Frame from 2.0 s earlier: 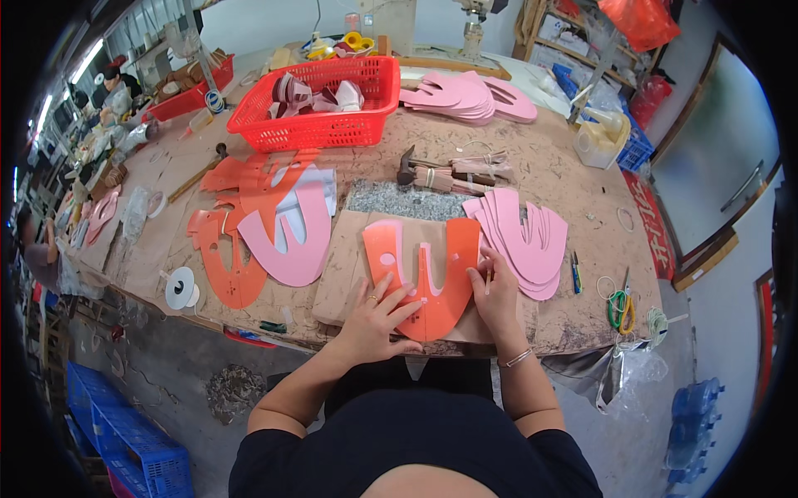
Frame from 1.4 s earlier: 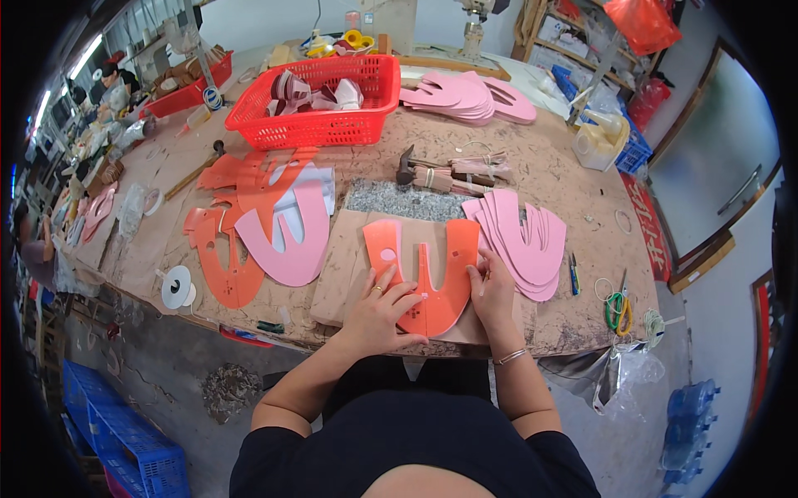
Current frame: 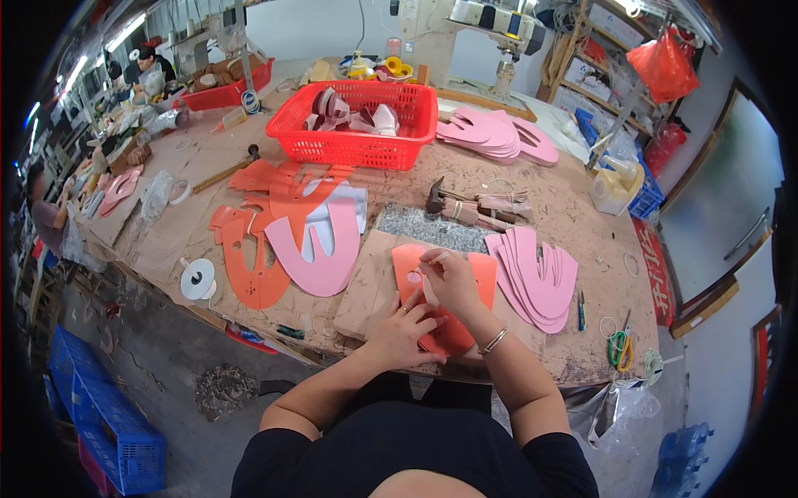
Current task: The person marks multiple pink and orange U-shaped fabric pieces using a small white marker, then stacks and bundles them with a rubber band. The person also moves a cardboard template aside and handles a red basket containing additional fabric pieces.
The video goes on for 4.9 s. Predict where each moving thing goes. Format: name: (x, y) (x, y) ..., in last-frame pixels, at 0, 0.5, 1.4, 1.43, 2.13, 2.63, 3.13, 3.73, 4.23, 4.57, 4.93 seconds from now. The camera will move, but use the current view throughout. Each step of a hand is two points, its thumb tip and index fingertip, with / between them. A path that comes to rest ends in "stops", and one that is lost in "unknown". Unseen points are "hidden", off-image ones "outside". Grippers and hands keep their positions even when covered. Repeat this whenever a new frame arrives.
orange U-shaped template: (444, 315) (446, 315) (440, 315) (441, 316) (442, 315) (442, 313) (444, 313) (444, 312) (441, 286) (285, 181) (389, 264)
small white marker: (430, 261) (453, 263) (464, 299) (465, 300) (500, 309) (466, 306) (487, 272) (529, 286) (524, 316) stops
pink U-shaped fabric piece: hidden hidden hidden hidden hidden hidden hidden hidden hidden (292, 175) (316, 251)
left hand: (441, 359)/(443, 320) (443, 360)/(438, 320) (433, 363)/(428, 322) (434, 364)/(428, 323) (435, 355)/(428, 325) (436, 354)/(430, 325) (438, 358)/(428, 325) (437, 347)/(431, 321) (415, 302)/(413, 295) (274, 223)/(270, 203) (377, 310)/(392, 295)
right hand: (422, 264)/(424, 259) (444, 265)/(443, 262) (453, 302)/(453, 296) (453, 302)/(453, 296) (504, 302)/(498, 298) (455, 305)/(457, 299) (482, 269)/(483, 264) (531, 280)/(528, 276) (531, 308)/(526, 304) stops

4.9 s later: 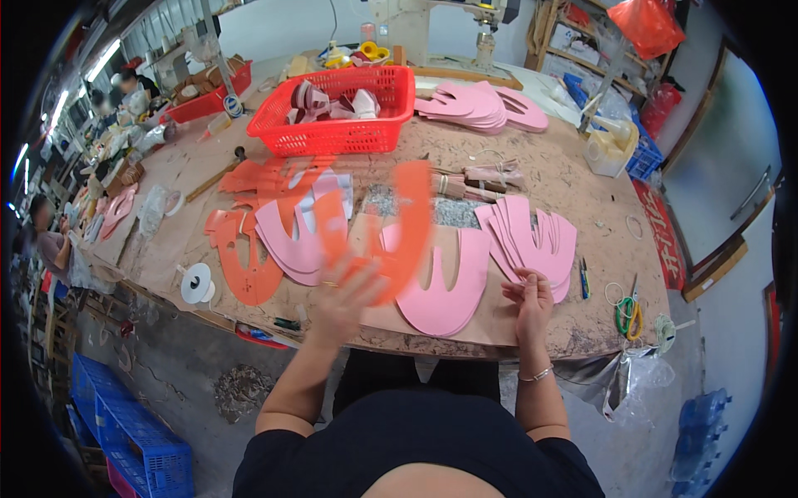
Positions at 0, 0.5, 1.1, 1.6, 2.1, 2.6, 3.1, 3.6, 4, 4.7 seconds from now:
orange U-shaped template: (374, 247) (433, 295) stops
small white marker: (521, 285) (492, 307) (492, 306) (491, 307) (491, 309) (433, 241) (412, 243) (484, 249) (483, 253) (492, 270)
left hand: (367, 294)/(380, 278) (428, 340)/(434, 315) (418, 331)/(428, 301) (421, 334)/(428, 301) stops
right hand: (529, 276)/(519, 272) (477, 299)/(481, 288) (480, 294)/(485, 283) (479, 293)/(485, 282) (483, 290)/(488, 280) (428, 243)/(428, 242) (412, 241)/(412, 238) (476, 246)/(478, 244) (469, 260)/(471, 257) (480, 268)/(479, 261)

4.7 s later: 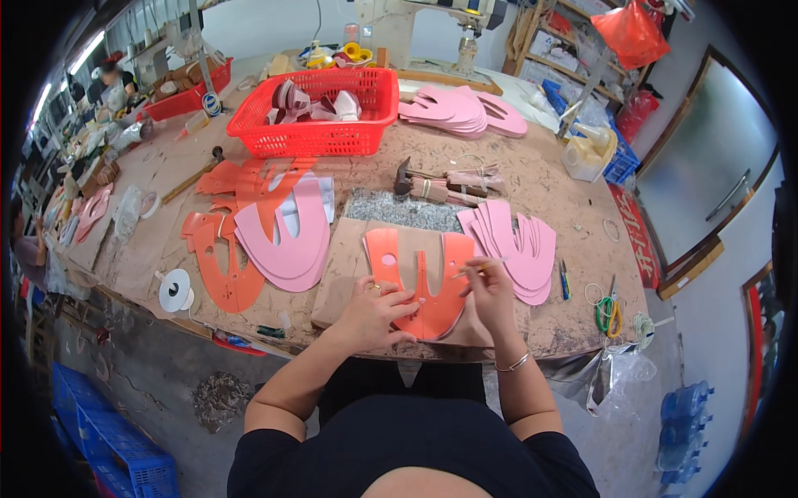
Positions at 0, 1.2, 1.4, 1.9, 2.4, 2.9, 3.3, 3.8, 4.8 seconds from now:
orange U-shaped template: (421, 296) (289, 245) (393, 266) (421, 299) stops
small white marker: (476, 273) (502, 293) (496, 288) (469, 285) (464, 285) (464, 285) (465, 282) (457, 248) (440, 236)
pink U-shaped fabric piece: hidden (282, 220) (285, 245) stops
left hand: (411, 338)/(415, 305) (286, 267)/(291, 248) (369, 310)/(383, 297) (416, 344)/(419, 316) (420, 342)/(415, 303) stops
right hand: (465, 271)/(463, 264) (510, 286)/(503, 280) (497, 285)/(491, 278) (457, 282)/(468, 265) (457, 281)/(467, 267) (458, 280)/(466, 268) (459, 278)/(466, 267) (452, 234)/(436, 243) (431, 238)/(431, 236)

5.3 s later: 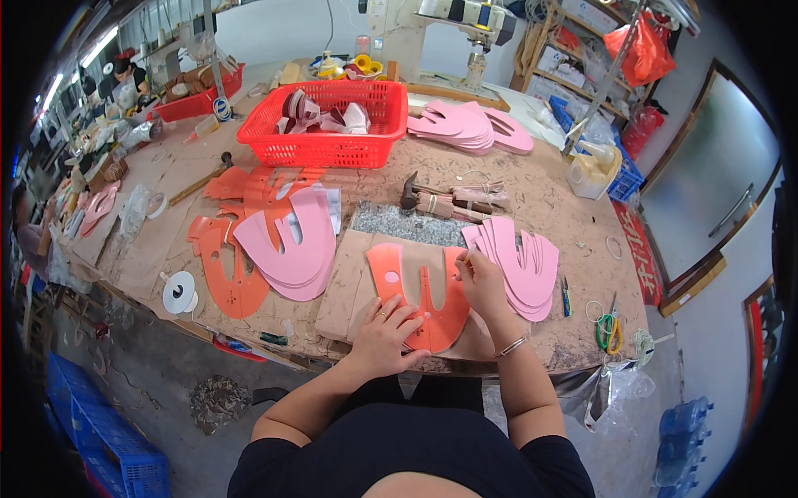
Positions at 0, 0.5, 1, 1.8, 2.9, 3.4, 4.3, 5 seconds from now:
orange U-shaped template: (425, 310) (423, 310) (425, 310) (424, 304) (290, 247) (424, 314) stops
small white marker: (465, 260) (444, 292) (490, 290) (496, 316) (497, 315) (493, 301) (465, 309) (442, 254)
pink U-shaped fabric piece: hidden hidden hidden hidden (288, 228) (298, 251) stops
right hand: (458, 262)/(459, 260) (434, 298)/(436, 294) (480, 290)/(477, 285) (500, 309)/(496, 306) (503, 306)/(500, 304) (465, 302)/(469, 292) (466, 309)/(464, 300) (428, 252)/(428, 253)

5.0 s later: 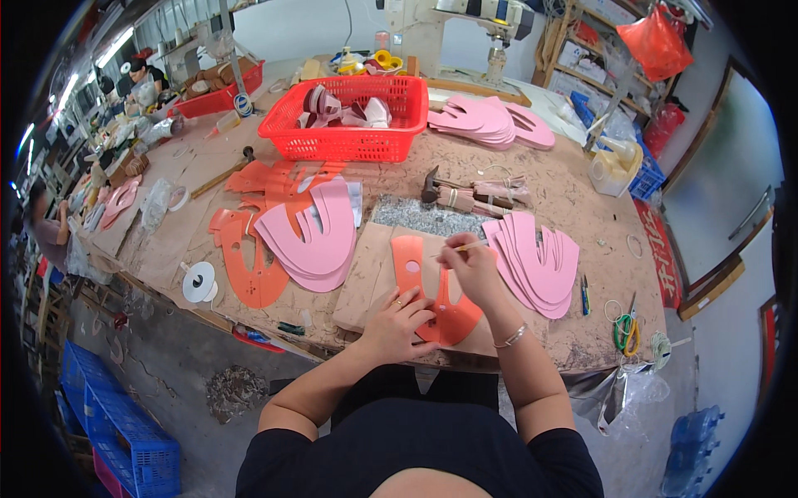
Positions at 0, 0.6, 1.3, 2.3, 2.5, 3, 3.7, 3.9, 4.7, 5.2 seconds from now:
orange U-shaped template: (443, 303) (442, 309) (441, 303) (441, 324) (380, 239) (274, 235) (346, 238) (446, 288) (455, 312) (448, 317)
small white marker: (461, 248) (424, 262) (483, 255) (521, 278) (578, 274) (530, 298) (435, 336) (528, 323) (514, 326) (499, 330)
pink U-shaped fabric piece: hidden hidden hidden hidden hidden (316, 227) (307, 246) stops
stack of pink U-shaped fabric pieces: (534, 266) (534, 266) (534, 266) (534, 266) (534, 266) (534, 264) (447, 293) (438, 294) stops
pink U-shaped fabric piece: hidden hidden hidden hidden hidden (543, 271) (462, 305) hidden hidden hidden
left hand: (434, 344)/(430, 317) (436, 345)/(431, 319) (434, 345)/(429, 319) (415, 339)/(431, 330) (354, 257)/(358, 239) (293, 250)/(289, 239) (338, 271)/(336, 252) (431, 325)/(435, 298) (419, 349)/(402, 309) (438, 368)/(439, 327)
right hand: (448, 245)/(447, 247) (419, 256)/(420, 251) (475, 259)/(477, 256) (523, 270)/(520, 263) (577, 271)/(576, 267) (521, 301)/(534, 278) (424, 343)/(426, 316) (491, 297)/(485, 294) (490, 303)/(504, 284) (481, 312)/(503, 287)

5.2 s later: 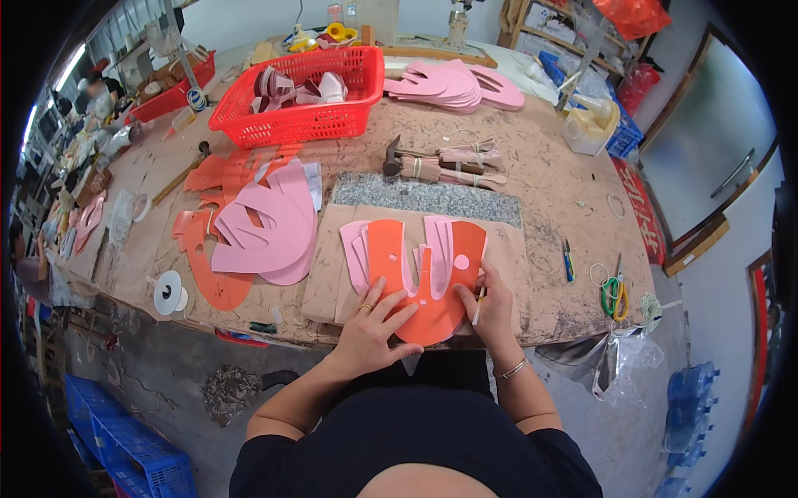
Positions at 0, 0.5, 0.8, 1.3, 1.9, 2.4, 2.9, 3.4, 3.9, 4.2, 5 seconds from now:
orange U-shaped template: (424, 296) (425, 296) (425, 294) (426, 295) (426, 295) (426, 294) (425, 294) (425, 293) (426, 294) (426, 294) (293, 241)
small white marker: (479, 305) (479, 302) (479, 300) (518, 272) (414, 233) (488, 238) (476, 244) (446, 276) (464, 274) (522, 265) (525, 269)
right hand: (458, 287)/(479, 259) (458, 286)/(479, 258) (458, 285)/(478, 257) (498, 245)/(495, 237) (400, 241)/(401, 235) (480, 234)/(483, 229) (465, 248)/(470, 243) (435, 281)/(439, 276) (454, 277)/(456, 272) (515, 263)/(515, 258) (523, 262)/(518, 260)

